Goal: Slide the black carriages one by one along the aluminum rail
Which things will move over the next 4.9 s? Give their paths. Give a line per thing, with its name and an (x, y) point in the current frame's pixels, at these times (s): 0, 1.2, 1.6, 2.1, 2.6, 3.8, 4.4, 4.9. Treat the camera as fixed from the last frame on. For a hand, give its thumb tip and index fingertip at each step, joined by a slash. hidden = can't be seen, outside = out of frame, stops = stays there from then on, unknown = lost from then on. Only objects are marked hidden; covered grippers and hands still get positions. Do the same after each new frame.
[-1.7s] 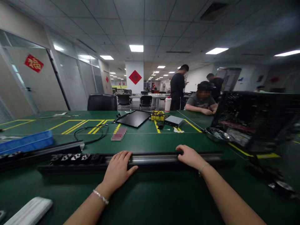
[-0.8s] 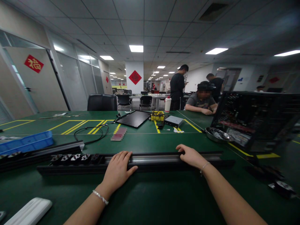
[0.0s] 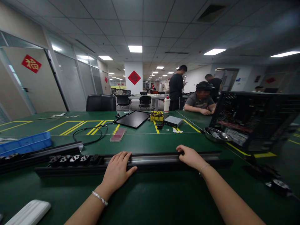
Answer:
black rail carriage: (181, 153) (188, 154) (188, 155) (189, 154) (190, 154) (192, 154) stops
right hand: (182, 156)/(176, 151) (184, 155)/(185, 150) (185, 155)/(184, 153) (185, 154)/(185, 149) (188, 154)/(187, 148) (189, 154)/(189, 148) stops

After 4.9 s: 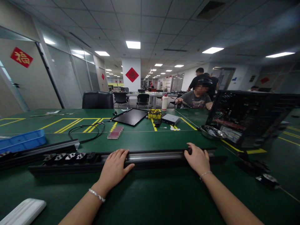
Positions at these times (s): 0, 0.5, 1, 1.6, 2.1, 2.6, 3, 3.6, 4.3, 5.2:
black rail carriage: (189, 151) (190, 151) (192, 150) (194, 150) (195, 150) (196, 150) (197, 150) (198, 150) (200, 150) (201, 150)
right hand: (187, 150)/(187, 144) (188, 151)/(188, 144) (189, 150)/(190, 143) (191, 150)/(192, 144) (192, 150)/(193, 144) (193, 150)/(194, 145) (193, 150)/(194, 145) (195, 150)/(195, 145) (196, 150)/(197, 146) (198, 150)/(198, 145)

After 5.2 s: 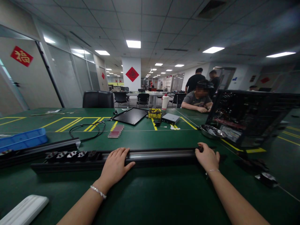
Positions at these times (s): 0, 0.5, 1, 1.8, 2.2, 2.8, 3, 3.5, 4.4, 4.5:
right hand: (198, 149)/(198, 144) (198, 149)/(200, 145) (198, 149)/(200, 145) (199, 149)/(200, 146) (199, 149)/(202, 146) stops

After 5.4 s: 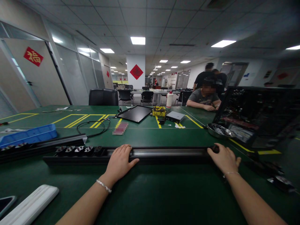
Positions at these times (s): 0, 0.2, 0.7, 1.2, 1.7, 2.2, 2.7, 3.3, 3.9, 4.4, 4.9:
black rail carriage: (216, 149) (216, 149) (218, 149) (221, 149) (222, 149) (223, 149) (224, 149) (226, 149) (228, 149) (229, 150) (232, 150)
right hand: (209, 148)/(214, 145) (209, 147)/(214, 146) (211, 147)/(217, 145) (214, 147)/(219, 145) (216, 147)/(220, 146) (216, 147)/(220, 145) (218, 147)/(222, 146) (219, 148)/(223, 146) (221, 148)/(224, 146) (221, 148)/(226, 148) (222, 147)/(227, 149)

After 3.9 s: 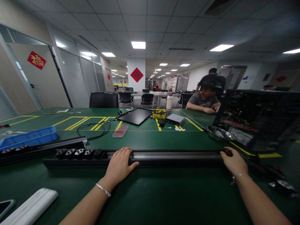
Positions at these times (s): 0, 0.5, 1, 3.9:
black rail carriage: (228, 153) (230, 153) (232, 154) (252, 160)
right hand: (221, 151)/(224, 149) (221, 151)/(226, 151) (223, 150)/(228, 152) (238, 155)/(259, 157)

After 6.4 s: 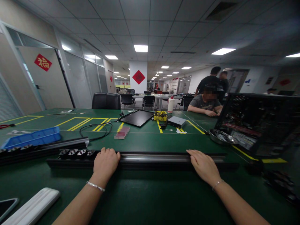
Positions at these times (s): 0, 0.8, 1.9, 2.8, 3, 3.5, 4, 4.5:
black rail carriage: hidden hidden (108, 155) (110, 155) (111, 155) (113, 154) (114, 154) (115, 154)
left hand: (119, 153)/(114, 156) (117, 156)/(112, 145) (113, 159)/(102, 149) (113, 161)/(107, 152) (113, 162)/(109, 153) (113, 161)/(112, 153) (113, 161)/(112, 152) (113, 161)/(114, 153)

